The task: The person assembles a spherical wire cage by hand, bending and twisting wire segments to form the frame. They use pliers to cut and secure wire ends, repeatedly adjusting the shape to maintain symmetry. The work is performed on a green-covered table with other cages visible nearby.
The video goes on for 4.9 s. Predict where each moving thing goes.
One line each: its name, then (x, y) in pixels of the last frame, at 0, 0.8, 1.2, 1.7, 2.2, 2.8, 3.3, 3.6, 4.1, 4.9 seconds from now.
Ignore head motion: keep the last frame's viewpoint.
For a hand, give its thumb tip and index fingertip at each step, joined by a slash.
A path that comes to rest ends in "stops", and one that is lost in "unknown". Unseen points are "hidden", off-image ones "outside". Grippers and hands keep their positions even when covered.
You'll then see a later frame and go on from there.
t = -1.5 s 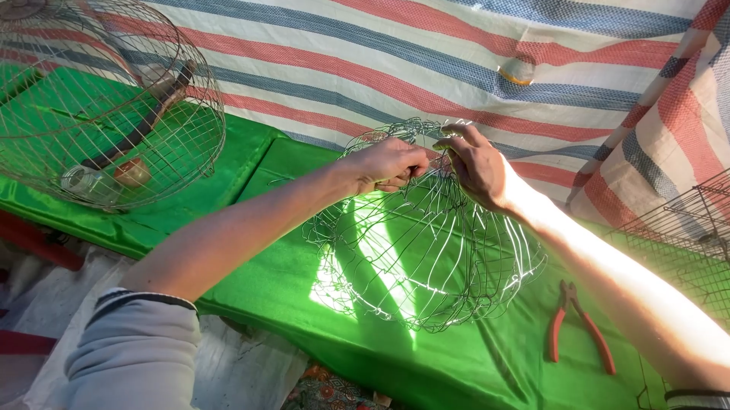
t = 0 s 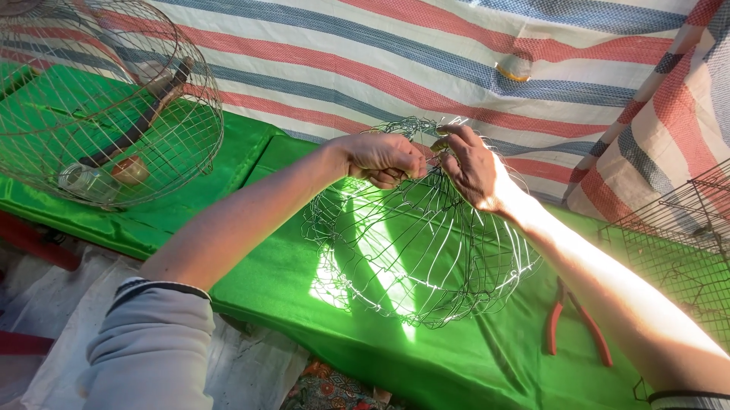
left hand: (418, 179)/(413, 177) (400, 185)/(412, 182) (402, 176)/(417, 172) (403, 171)/(422, 169) (393, 186)/(424, 165) (396, 217)/(429, 163) (402, 199)/(426, 182) (406, 190)/(425, 183) (413, 184)/(422, 188) (414, 184)/(423, 186)
right hand: (443, 153)/(432, 150) (450, 152)/(439, 145) (447, 143)/(437, 142) (449, 131)/(445, 130) (449, 112)/(438, 111) (451, 111)/(430, 111) (462, 100)/(449, 101) (467, 99)/(459, 102) (468, 111)/(462, 113) (464, 114)/(451, 111)

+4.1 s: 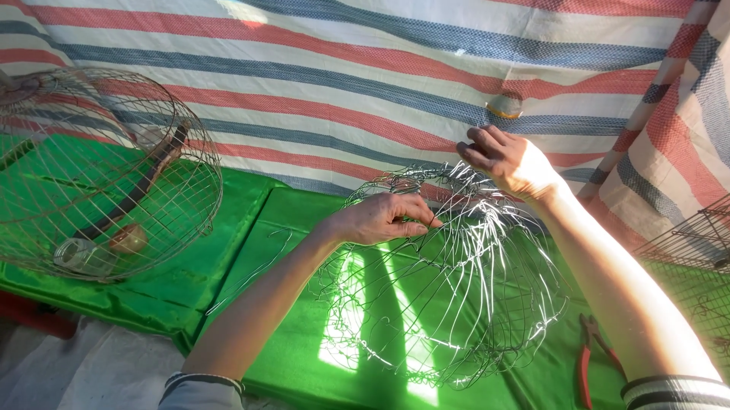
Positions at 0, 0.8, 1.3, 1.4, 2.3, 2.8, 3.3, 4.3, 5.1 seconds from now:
unfinished silver wire cage: (443, 273) (437, 275) (434, 269) (433, 267) (438, 273) (441, 275) (435, 260) (445, 263) (448, 257)
red-handled pliers: (594, 351) (594, 351) (594, 351) (594, 351) (594, 351) (594, 351) (594, 351) (594, 351) (593, 329)
left hand: (426, 230)/(435, 232) (427, 230)/(435, 230) (426, 214)/(431, 220) (425, 211)/(430, 216) (427, 212)/(426, 217) (430, 212)/(429, 224) (426, 206)/(445, 199) (433, 212)/(448, 208) (434, 197)/(437, 200)
right hand: (471, 152)/(465, 154) (466, 154)/(454, 152) (455, 179)/(453, 174) (454, 175)/(451, 175) (459, 167)/(440, 172) (447, 159)/(448, 171) (460, 159)/(454, 160) (498, 166)/(466, 143) (562, 347)/(606, 343)

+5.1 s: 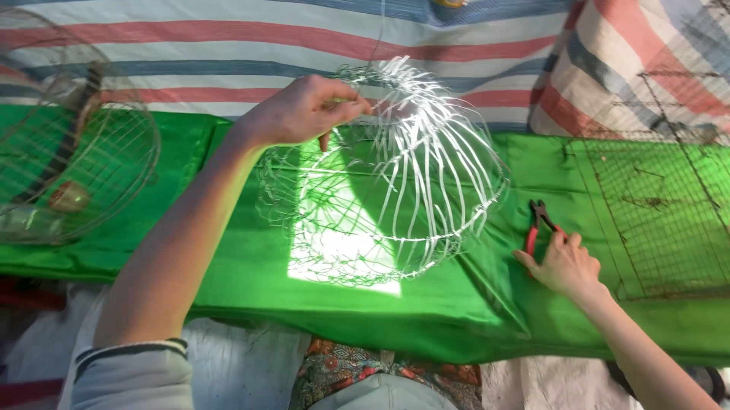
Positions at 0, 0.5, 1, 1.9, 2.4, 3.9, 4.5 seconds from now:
unfinished silver wire cage: (382, 177) (370, 186) (358, 188) (356, 194) (365, 197) (376, 194) (376, 194)
red-handled pliers: (544, 228) (543, 234) (550, 239) (442, 150) (442, 139) (435, 139) (434, 139)
left hand: (355, 111)/(363, 115) (369, 108)/(369, 113) (372, 118)/(378, 122) (387, 105)/(386, 115) (400, 108)/(402, 110) (402, 99)/(401, 102) (402, 97)/(399, 100)
right hand: (517, 250)/(560, 239) (532, 242)/(555, 251) (543, 245)/(558, 259) (469, 165)/(473, 157) (462, 156)/(459, 145) (454, 160)/(458, 150) (449, 155)/(467, 170)

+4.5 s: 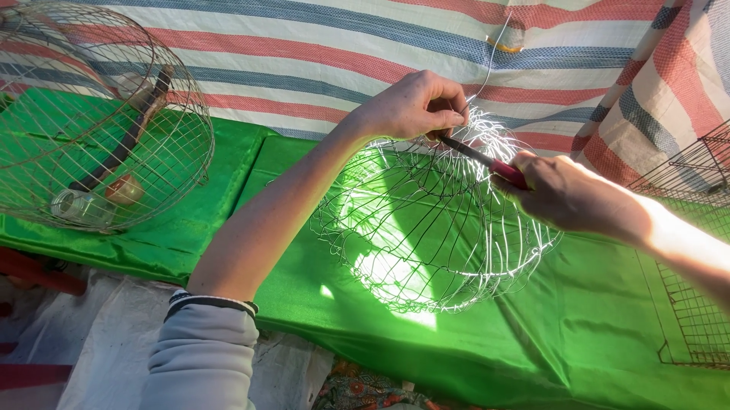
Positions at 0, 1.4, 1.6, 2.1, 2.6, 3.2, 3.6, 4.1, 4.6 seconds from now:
unfinished silver wire cage: (436, 213) (431, 216) (431, 216) (431, 216) (431, 216) (431, 216) (431, 216) (421, 204) (415, 199)
red-handled pliers: (496, 166) (492, 152) (491, 153) (497, 159) (504, 163) (506, 164) (497, 165) (488, 166) (483, 173)
left hand: (464, 122)/(461, 124) (547, 140)/(542, 142) (544, 138)/(566, 142) (536, 129)/(564, 151) (536, 131)/(568, 152) (540, 127)/(573, 154) (491, 234)/(507, 214) (430, 152)/(431, 149) (428, 155)/(437, 153)
right hand: (503, 183)/(519, 200) (501, 167)/(512, 182) (508, 172)/(515, 184) (538, 179)/(534, 183) (552, 178)/(551, 195) (551, 175)/(554, 189) (508, 178)/(523, 190) (499, 186)/(510, 187) (486, 189)/(498, 212)

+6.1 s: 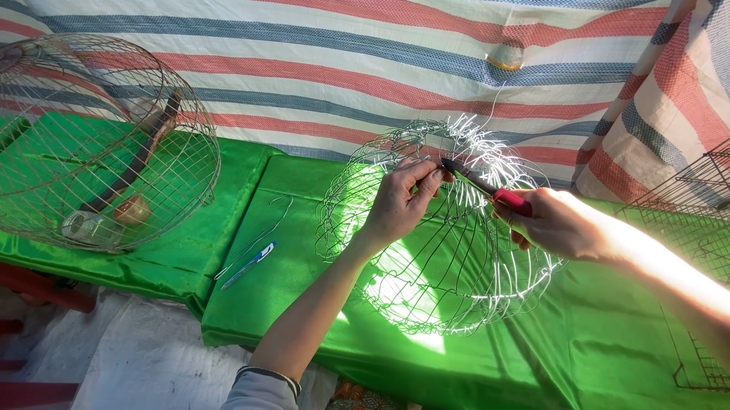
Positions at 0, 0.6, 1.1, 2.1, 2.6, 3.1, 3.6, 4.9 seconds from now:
red-handled pliers: (497, 195) (493, 194) (492, 192) (495, 190) (490, 183) (497, 179) (490, 189) (493, 189)
left hand: (440, 176)/(449, 181) (441, 175)/(452, 182) (441, 167)/(446, 191) (460, 176)/(453, 184) (450, 169)/(453, 179) (443, 172)/(453, 179) stops
right hand: (498, 215)/(509, 233) (491, 213)/(518, 233) (487, 207)/(498, 219) (503, 218)/(508, 208) (506, 204)/(515, 198) (511, 193)/(530, 187) (488, 206)/(502, 233) (489, 207)/(505, 227)

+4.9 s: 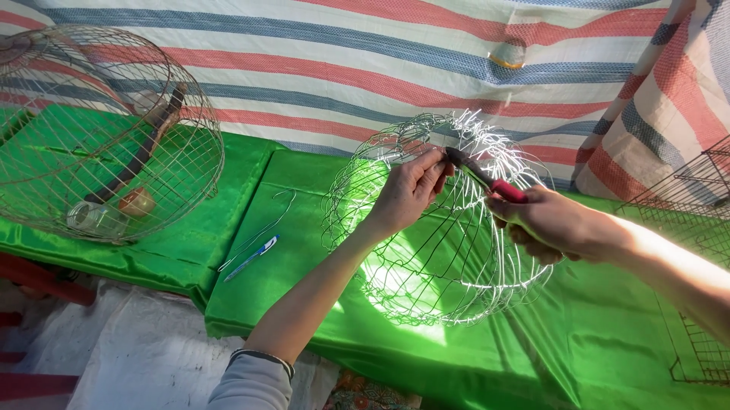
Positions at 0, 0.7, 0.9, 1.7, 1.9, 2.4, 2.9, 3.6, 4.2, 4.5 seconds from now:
red-handled pliers: (496, 187) (506, 204) (504, 200) (501, 196) (501, 194) (499, 190) (499, 185) (487, 183) (498, 188) (490, 186)
left hand: (445, 166)/(455, 175) (447, 172)/(455, 185) (446, 172)/(452, 185) (447, 171)/(456, 184) (447, 170)/(456, 183) (445, 171)/(458, 165) (493, 231)/(488, 209) (528, 181)/(543, 189) (541, 188)/(544, 201) (539, 183)/(541, 195)
right hand: (492, 204)/(508, 224) (505, 213)/(500, 233) (497, 206)/(513, 239) (494, 206)/(503, 231) (496, 204)/(500, 229) (486, 199)/(523, 245) (501, 203)/(521, 238) (516, 205)/(530, 223) (519, 219)/(529, 244) (513, 211)/(515, 234)

